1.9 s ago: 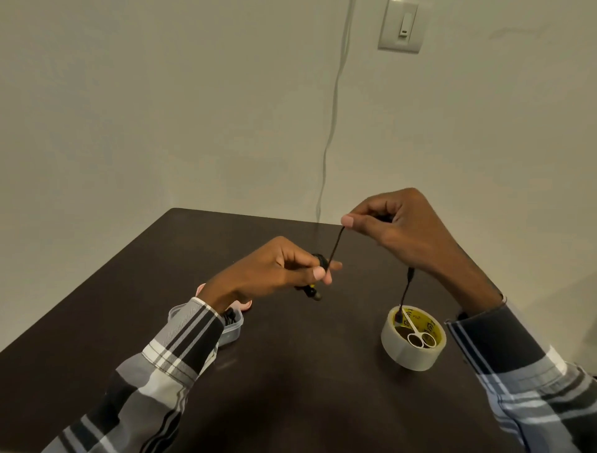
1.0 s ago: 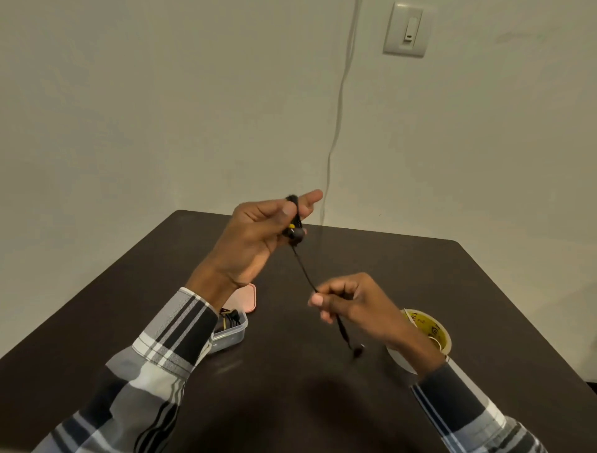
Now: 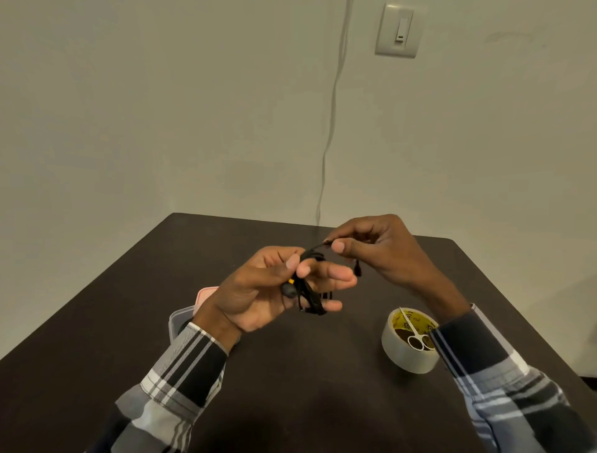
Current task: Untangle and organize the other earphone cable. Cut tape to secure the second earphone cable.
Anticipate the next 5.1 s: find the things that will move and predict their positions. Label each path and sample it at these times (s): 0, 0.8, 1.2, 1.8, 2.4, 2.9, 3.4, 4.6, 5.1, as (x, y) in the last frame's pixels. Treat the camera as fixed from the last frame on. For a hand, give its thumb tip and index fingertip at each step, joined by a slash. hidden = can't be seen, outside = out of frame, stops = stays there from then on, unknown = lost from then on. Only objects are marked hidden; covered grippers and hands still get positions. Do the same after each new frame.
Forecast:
black earphone cable with yellow accents: (307, 283) (298, 271) (300, 282) (311, 284) (307, 273) (290, 264) (292, 259) (323, 274) (337, 282)
left hand: (309, 260)/(311, 276) (295, 246)/(301, 255) (302, 260)/(304, 270) (310, 259)/(306, 274) (299, 248)/(300, 266) (280, 236)/(282, 251) (282, 231)/(287, 246) (326, 256)/(329, 271) (357, 270)/(351, 292)
right hand: (334, 242)/(326, 240) (314, 284)/(295, 279) (316, 266)/(313, 283) (329, 289)/(306, 286) (319, 273)/(319, 258) (358, 247)/(342, 268) (301, 283)/(309, 261) (418, 296)/(420, 296) (408, 337)/(410, 327)

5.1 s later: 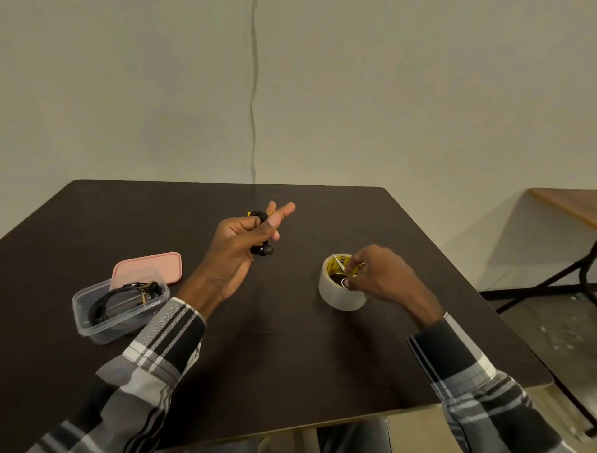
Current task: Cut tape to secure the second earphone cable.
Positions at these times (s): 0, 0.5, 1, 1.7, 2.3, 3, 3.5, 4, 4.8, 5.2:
black earphone cable with yellow accents: (261, 234) (257, 238) (237, 224) (250, 225) (247, 229) (244, 236) (247, 234) (246, 237) (250, 247) (237, 248)
clear tape roll with yellow core: (341, 282) (341, 282) (301, 258) (281, 255) (283, 261) (273, 264) (272, 266) (277, 263) (269, 279) (270, 272)
small metal scissors: (345, 273) (331, 275) (334, 259) (323, 264) (320, 264) (315, 269) (313, 272) (311, 255) (300, 257) (310, 248)
left hand: (282, 219)/(277, 242) (274, 227)/(289, 235) (265, 223)/(272, 225) (271, 218)/(285, 222) (267, 227)/(278, 227) (262, 231)/(274, 231) (264, 226)/(280, 233) (264, 226)/(277, 232) (271, 257)/(276, 258) (260, 250)/(273, 249)
right hand: (341, 280)/(343, 271) (333, 293)/(335, 281) (325, 274)/(322, 264) (315, 275)/(309, 257) (312, 273)/(307, 263) (306, 277)/(299, 266) (304, 278)/(297, 261) (304, 263)/(301, 261) (298, 276)/(293, 264) (309, 268)/(303, 257)

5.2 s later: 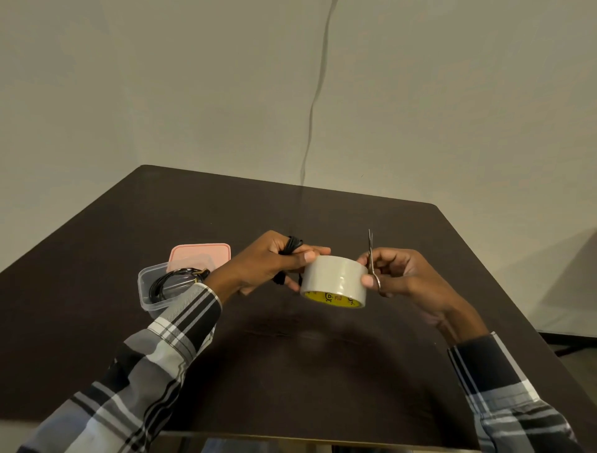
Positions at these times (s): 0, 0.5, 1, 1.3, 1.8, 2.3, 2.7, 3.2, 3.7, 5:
clear tape roll with yellow core: (334, 282) (346, 265) (350, 261) (348, 262) (350, 264) (344, 266) (342, 263) (333, 270) (324, 273) (324, 268)
small metal scissors: (371, 262) (383, 256) (385, 251) (383, 253) (382, 256) (376, 265) (369, 261) (361, 267) (350, 266) (347, 260)
left hand: (312, 255)/(325, 255) (305, 249)/(313, 239) (319, 258)/(319, 249) (312, 252)/(316, 249) (321, 263)/(321, 250) (311, 258)/(315, 251) (319, 260)/(324, 250) (314, 252)/(309, 251) (314, 256)/(308, 259) (312, 251)/(309, 250)
right hand: (362, 281)/(355, 269) (367, 274)/(367, 260) (368, 268)/(369, 258) (366, 270)/(367, 261) (368, 273)/(369, 263) (358, 281)/(364, 270) (353, 274)/(357, 265) (346, 280)/(349, 271) (335, 276)/(338, 276) (329, 266)/(334, 271)

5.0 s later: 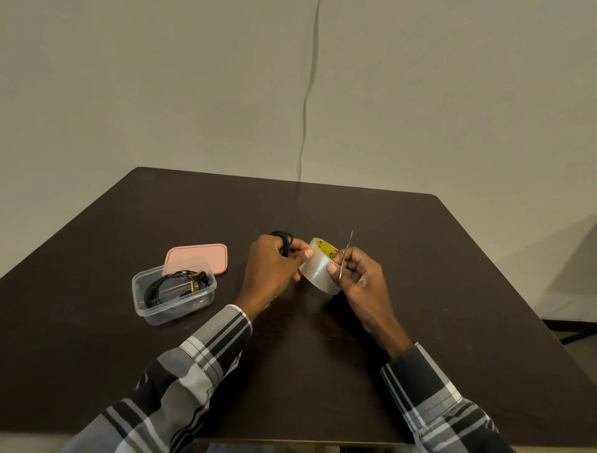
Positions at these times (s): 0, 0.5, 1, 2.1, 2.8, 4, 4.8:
small metal scissors: (344, 256) (345, 256) (354, 255) (357, 254) (357, 253) (355, 256) (348, 258)
left hand: (309, 248)/(306, 247) (309, 248)/(306, 248) (334, 257)/(310, 244) (328, 261)/(309, 258) (328, 259)/(310, 259) (302, 251)/(303, 253) (294, 257)/(297, 263)
right hand: (327, 263)/(331, 268) (328, 264)/(333, 268) (336, 262)/(340, 267) (337, 260)/(342, 265) (340, 261)/(343, 263) (338, 265)/(341, 268) (333, 266)/(337, 270)

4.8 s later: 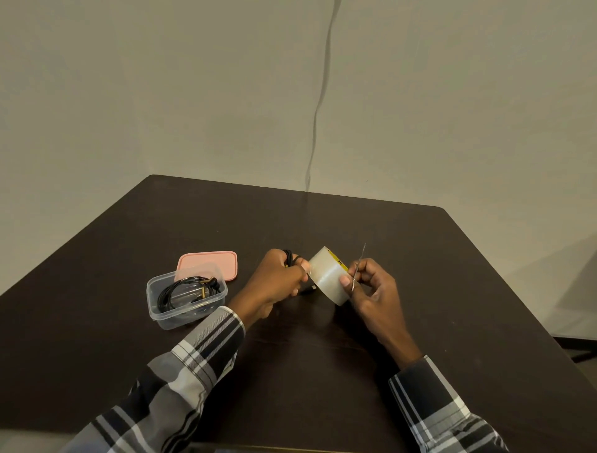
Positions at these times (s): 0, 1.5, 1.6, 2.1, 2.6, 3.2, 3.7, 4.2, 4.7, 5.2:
black earphone cable with yellow accents: (289, 257) (283, 213) (284, 208) (282, 208) (287, 201) (301, 206) (300, 205) (300, 200) (298, 197) (298, 195)
clear tape roll with yellow core: (329, 276) (321, 271) (317, 272) (317, 280) (314, 287) (305, 285) (302, 277) (306, 271) stops
small metal scissors: (357, 268) (344, 251) (343, 250) (339, 245) (341, 256) (361, 264) (353, 265) (348, 256) (346, 250) (343, 247)
left hand: (303, 266)/(306, 272) (314, 233)/(302, 233) (313, 228)/(303, 228) (307, 233)/(300, 230) (313, 228)/(309, 217) (324, 232)/(322, 224) (322, 224)/(320, 224) (323, 222)/(325, 221) (322, 218)/(324, 217) (322, 217)/(324, 216)
right hand: (341, 276)/(346, 280) (327, 254)/(332, 261) (326, 259)/(331, 259) (323, 252)/(337, 249) (325, 259)/(338, 258) (353, 279)/(364, 267) (348, 280)/(357, 268) (346, 274)/(356, 258) (346, 269)/(354, 254) (345, 264)/(353, 250)

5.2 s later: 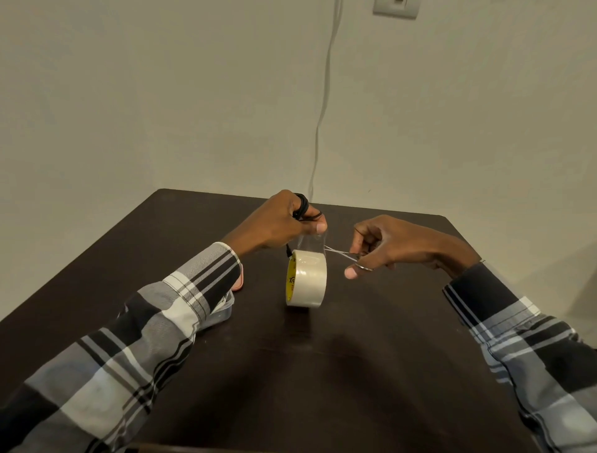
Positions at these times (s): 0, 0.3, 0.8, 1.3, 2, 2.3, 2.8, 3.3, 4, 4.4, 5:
black earphone cable with yellow accents: (301, 206) (299, 205) (291, 199) (296, 201) (299, 200) (301, 202) (302, 206) (300, 212) (302, 214) stops
clear tape roll with yellow core: (306, 278) (303, 275) (299, 270) (298, 275) (306, 275) (307, 277) (312, 280) (308, 282) (313, 287) (309, 286) (304, 291)
left hand: (324, 226)/(326, 226) (322, 224)/(322, 226) (316, 217)/(316, 221) (319, 219)/(319, 225) (323, 219)/(323, 224) (325, 221)/(325, 227) (327, 226)/(329, 228) (325, 230)/(327, 230) stops
right hand: (347, 271)/(355, 258) (345, 270)/(355, 255) (354, 275)/(366, 261) (343, 266)/(353, 253) (353, 274)/(360, 260) (353, 271)/(359, 258) (348, 273)/(356, 257) (355, 278)/(364, 265) (351, 279)/(356, 265) (355, 283)/(358, 269) (340, 280)/(347, 268)

